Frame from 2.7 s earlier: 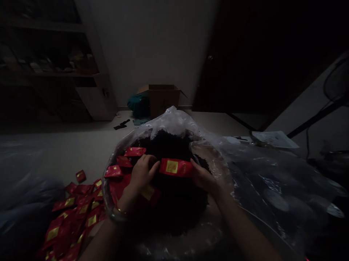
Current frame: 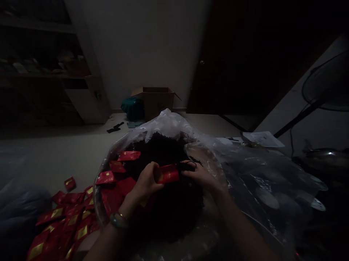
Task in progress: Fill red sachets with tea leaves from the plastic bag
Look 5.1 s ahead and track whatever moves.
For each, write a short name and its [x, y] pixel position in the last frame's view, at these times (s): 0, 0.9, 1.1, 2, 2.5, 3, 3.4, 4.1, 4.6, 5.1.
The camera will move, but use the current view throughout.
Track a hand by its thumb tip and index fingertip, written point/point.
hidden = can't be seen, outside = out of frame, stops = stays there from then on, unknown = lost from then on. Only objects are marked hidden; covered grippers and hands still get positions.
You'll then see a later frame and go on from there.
red sachet with gold label: [167, 174] [168, 173] [169, 173] [171, 174] [158, 168] [159, 168] [166, 173] [163, 169] [164, 175] [167, 179]
left hand: [160, 182]/[159, 171] [170, 186]/[161, 171] [170, 186]/[161, 172] [167, 182]/[164, 174] [162, 175]/[156, 166] [164, 177]/[157, 167] [166, 182]/[162, 170] [168, 177]/[157, 168] [172, 186]/[168, 167] [172, 185]/[169, 178]
right hand: [180, 173]/[179, 165] [178, 175]/[174, 167] [180, 174]/[176, 163] [172, 180]/[170, 165] [179, 196]/[173, 170] [180, 178]/[176, 172] [181, 172]/[177, 160] [178, 174]/[173, 160] [176, 172]/[176, 173] [174, 178]/[171, 167]

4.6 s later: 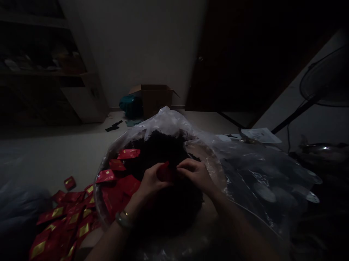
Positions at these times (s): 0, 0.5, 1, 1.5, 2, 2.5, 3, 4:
red sachet with gold label: [164, 173] [167, 177] [167, 174] [164, 166] [172, 175] [173, 176] [173, 176] [170, 180]
left hand: [172, 183]/[168, 164] [172, 182]/[169, 176] [171, 185]/[170, 175] [173, 179]/[167, 174] [175, 200]/[171, 187] [174, 197]/[171, 191] [173, 196]/[174, 190] [179, 194]/[177, 186]
right hand: [176, 169]/[176, 170] [174, 175]/[170, 164] [178, 169]/[175, 167] [178, 170]/[177, 159] [180, 167]/[182, 171] [179, 171]/[179, 172] [178, 172]/[177, 173] [173, 176]/[172, 176]

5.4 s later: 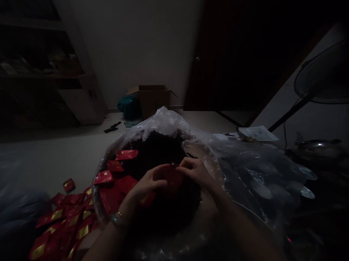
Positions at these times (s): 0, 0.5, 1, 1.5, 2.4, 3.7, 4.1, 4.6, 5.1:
red sachet with gold label: [171, 180] [165, 185] [164, 178] [156, 171] [165, 181] [164, 189] [162, 195] [165, 180] [165, 182]
black handheld heat sealer with cord: hidden hidden hidden [186, 169] [168, 170] [172, 170] [171, 171] [171, 166] [171, 168]
left hand: [168, 185]/[171, 169] [170, 176]/[168, 173] [175, 187]/[168, 184] [165, 170]/[165, 167] [176, 185]/[173, 180] [166, 169]/[169, 170] [165, 168]/[165, 175] [173, 183]/[172, 181] [174, 184]/[172, 183]
right hand: [176, 167]/[180, 171] [168, 170]/[169, 173] [167, 169]/[167, 172] [189, 178]/[186, 170] [171, 174]/[169, 170] [174, 174]/[172, 173] [171, 175]/[168, 174] [174, 168]/[171, 167] [172, 172]/[170, 168]

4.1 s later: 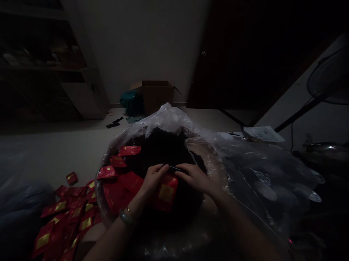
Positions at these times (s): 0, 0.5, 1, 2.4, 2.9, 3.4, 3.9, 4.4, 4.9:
red sachet with gold label: [166, 192] [170, 178] [169, 179] [173, 190] [172, 187] [199, 158] hidden hidden hidden
red sachet with gold label: hidden hidden hidden hidden hidden hidden [146, 192] [150, 184] [162, 188]
black handheld heat sealer with cord: [176, 169] [176, 163] [175, 165] hidden hidden [183, 173] stops
left hand: [170, 166]/[169, 172] [178, 181]/[176, 178] [178, 182]/[176, 181] [173, 171]/[172, 174] [170, 166]/[173, 169] [170, 176]/[173, 178] [143, 173]/[136, 168] [150, 165]/[149, 155] [154, 179]/[159, 169]
right hand: [175, 173]/[172, 171] [179, 166]/[175, 164] [177, 169]/[174, 166] [174, 170]/[175, 176] [175, 170]/[175, 171] [200, 155]/[197, 147] [168, 185]/[165, 174] [160, 191]/[158, 183] [166, 187]/[164, 169]

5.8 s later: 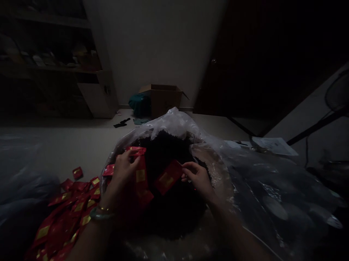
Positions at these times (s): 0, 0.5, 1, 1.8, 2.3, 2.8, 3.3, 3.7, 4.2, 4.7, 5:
red sachet with gold label: [168, 178] [171, 184] [170, 181] [177, 176] [178, 179] [167, 166] [166, 166] [165, 172] [166, 184] [168, 188] [172, 193]
black handheld heat sealer with cord: hidden hidden hidden hidden hidden [187, 174] [196, 175] stops
left hand: [139, 157]/[140, 152] [172, 177]/[174, 180] [170, 171]/[173, 182] [175, 188]/[176, 169] [171, 185]/[175, 174] [165, 173]/[163, 162] [166, 174]/[162, 161] [168, 178]/[165, 160] [161, 180]/[167, 166] [165, 177]/[168, 177] [174, 183]/[176, 184]
right hand: [180, 168]/[181, 167] [180, 173]/[178, 175] [183, 176]/[178, 175] [178, 171]/[175, 180] [184, 166]/[178, 183] [179, 194]/[177, 181] [173, 195]/[169, 168] [175, 193]/[172, 169] [176, 185]/[172, 172] [181, 171]/[181, 166] [179, 173]/[180, 166]

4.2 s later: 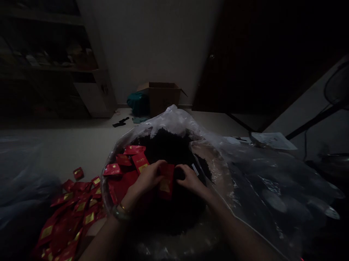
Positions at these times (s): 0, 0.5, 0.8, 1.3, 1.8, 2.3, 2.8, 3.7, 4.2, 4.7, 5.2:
red sachet with gold label: [166, 181] [168, 186] [173, 190] [174, 195] [173, 201] [172, 200] [169, 200] [169, 198] [172, 198] [171, 195] [169, 193]
left hand: [161, 178]/[167, 163] [165, 175]/[168, 174] [174, 180]/[176, 181] [175, 179]/[174, 180] [175, 176]/[173, 179] [176, 181]/[169, 182] [175, 187]/[170, 189] [173, 188]/[169, 189] [175, 188]/[171, 188] [175, 186]/[171, 186] [171, 173]/[169, 175]
right hand: [176, 182]/[172, 170] [181, 168]/[181, 163] [179, 170]/[179, 163] [180, 178]/[175, 166] [175, 184]/[169, 166] [177, 185]/[168, 165] [182, 170]/[177, 156] [179, 176]/[173, 171] [182, 178]/[173, 172] [180, 174]/[173, 173] [175, 176]/[175, 177]

